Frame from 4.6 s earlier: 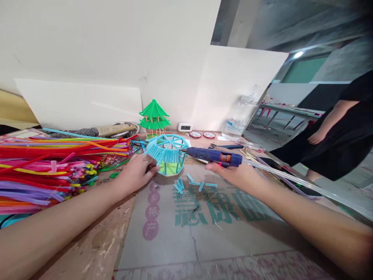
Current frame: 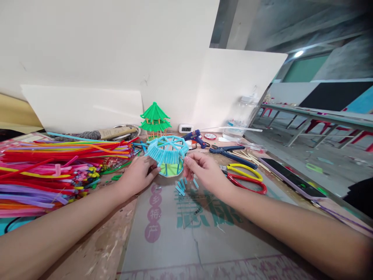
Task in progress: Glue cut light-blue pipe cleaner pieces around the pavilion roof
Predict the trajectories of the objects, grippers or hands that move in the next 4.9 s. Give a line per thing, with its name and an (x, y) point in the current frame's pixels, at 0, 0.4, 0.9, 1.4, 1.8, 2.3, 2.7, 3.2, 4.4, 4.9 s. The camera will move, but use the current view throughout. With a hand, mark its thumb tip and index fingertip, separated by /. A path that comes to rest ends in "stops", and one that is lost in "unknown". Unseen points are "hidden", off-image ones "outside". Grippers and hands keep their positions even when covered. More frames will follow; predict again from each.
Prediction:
right hand: (183, 157)/(187, 168) (181, 159)/(184, 169) (178, 159)/(182, 170) (182, 154)/(183, 168) (178, 159)/(181, 170) (179, 157)/(181, 170) (181, 170)/(196, 176) (190, 160)/(189, 148) (180, 165)/(176, 151) (183, 165)/(180, 155)

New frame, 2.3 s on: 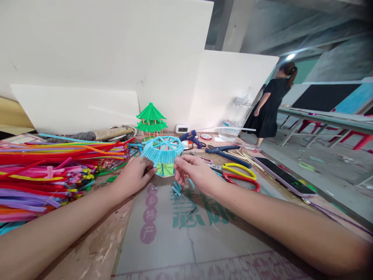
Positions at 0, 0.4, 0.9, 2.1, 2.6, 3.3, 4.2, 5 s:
right hand: (174, 158)/(177, 170) (177, 171)/(191, 177) (185, 161)/(184, 148) (176, 166)/(172, 152) (178, 166)/(176, 156) (178, 165)/(175, 152) (177, 164)/(172, 152) (177, 164)/(172, 153)

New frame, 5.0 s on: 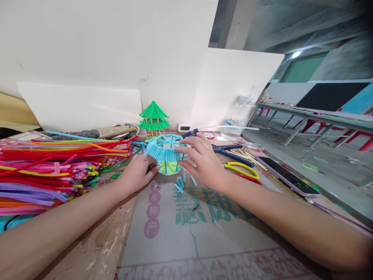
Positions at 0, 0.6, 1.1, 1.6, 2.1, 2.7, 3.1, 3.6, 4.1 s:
light-blue pipe cleaner pavilion: (166, 155) (165, 153) (165, 153) (167, 153) (164, 150) (160, 150) (164, 153) stops
right hand: (180, 161)/(175, 150) (191, 159)/(195, 166) (194, 160)/(201, 165) (193, 161)/(200, 166) (189, 159)/(198, 165) (188, 160)/(197, 166) (188, 160)/(197, 166) (187, 160)/(197, 167) (197, 150)/(197, 153)

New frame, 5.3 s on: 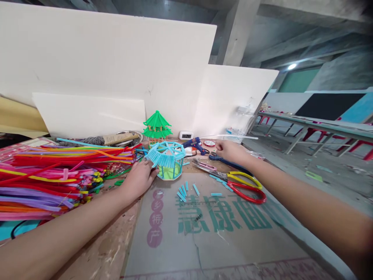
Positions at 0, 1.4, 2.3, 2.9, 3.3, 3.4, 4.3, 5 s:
dark blue hot glue gun: (192, 143) (199, 135) (207, 160) stops
right hand: (215, 154)/(215, 152) (196, 143)/(196, 143) (199, 167)/(206, 177) (198, 165)/(208, 174) (198, 165)/(196, 164) (198, 166)/(196, 163) (197, 168)/(192, 161) (197, 167)/(196, 162)

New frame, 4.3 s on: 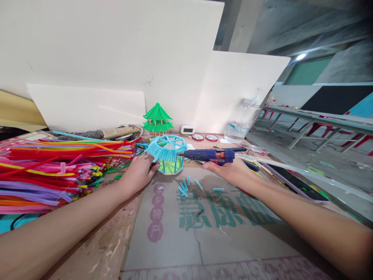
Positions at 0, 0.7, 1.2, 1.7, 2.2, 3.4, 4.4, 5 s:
right hand: (199, 162)/(194, 155) (200, 161)/(198, 156) (200, 159)/(197, 157) (200, 161)/(199, 155) (199, 162)/(196, 155) (202, 158)/(203, 163) (200, 161)/(203, 159) (199, 161)/(198, 156)

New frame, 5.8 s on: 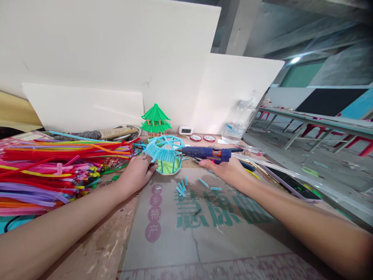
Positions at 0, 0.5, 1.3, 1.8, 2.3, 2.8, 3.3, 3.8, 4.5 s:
dark blue hot glue gun: (206, 153) (206, 153) (218, 139) (209, 151) (211, 147) (196, 133) (192, 139) stops
short light-blue pipe cleaner piece: (204, 183) (204, 183) (204, 183) (204, 183) (204, 183) (204, 183) (204, 183) (203, 183) (187, 146)
right hand: (197, 161)/(195, 155) (197, 161)/(195, 155) (211, 147)/(214, 165) (203, 157)/(205, 169) (209, 155)/(212, 167) (194, 140)/(195, 138) (198, 146)/(199, 144) (205, 183)/(206, 181) (189, 149)/(184, 144)

